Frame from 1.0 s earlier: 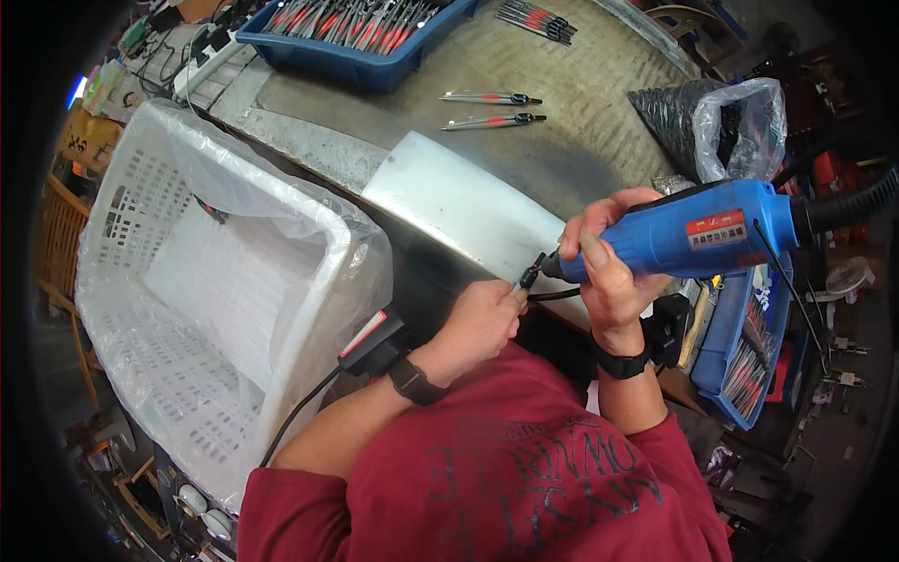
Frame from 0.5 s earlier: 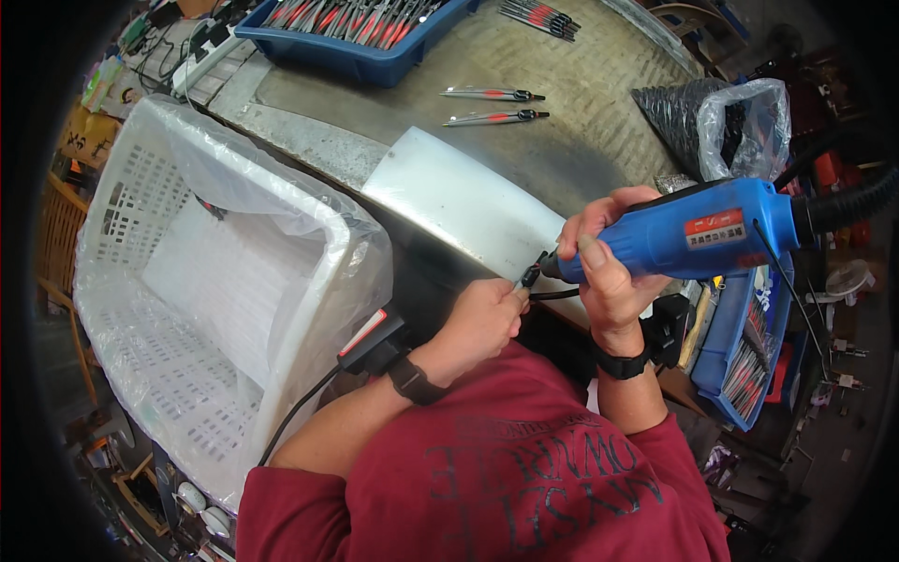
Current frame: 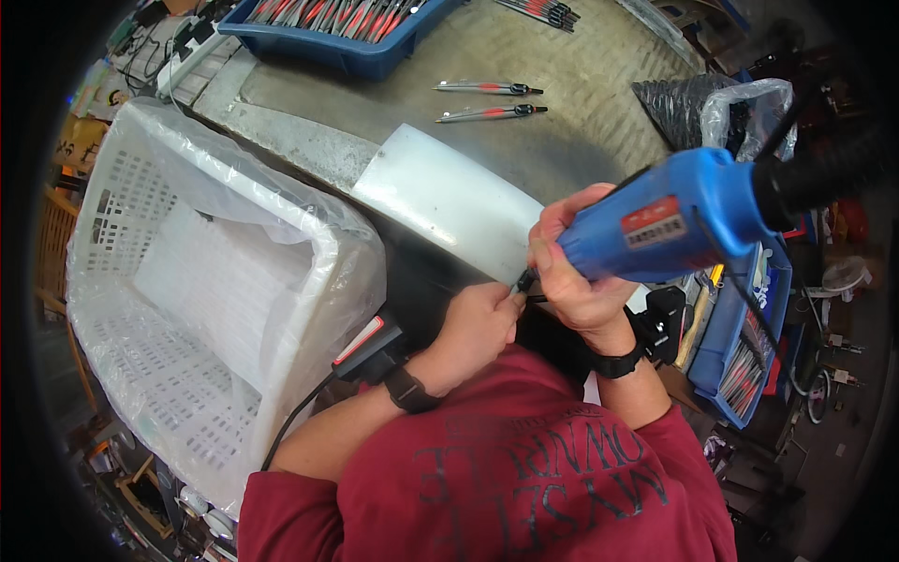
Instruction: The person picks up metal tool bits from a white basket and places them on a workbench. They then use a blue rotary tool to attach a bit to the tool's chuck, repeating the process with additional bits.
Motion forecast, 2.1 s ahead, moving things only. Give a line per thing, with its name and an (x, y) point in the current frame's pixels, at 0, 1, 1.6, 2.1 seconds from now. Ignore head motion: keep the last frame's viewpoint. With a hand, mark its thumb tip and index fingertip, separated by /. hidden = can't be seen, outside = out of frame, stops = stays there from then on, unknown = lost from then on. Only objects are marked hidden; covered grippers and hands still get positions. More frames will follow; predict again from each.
blue electric screwdriver: (657, 222) (729, 271) (719, 273) (718, 274)
metal drawing compass with black head: (521, 285) (543, 99) (492, 96) (489, 109)
left hand: (518, 299)/(513, 327) (542, 110)/(527, 99) (487, 103)/(480, 92) (477, 133)/(483, 93)
right hand: (533, 240)/(572, 186) (705, 261)/(717, 232) (695, 268)/(706, 236) (695, 271)/(705, 239)

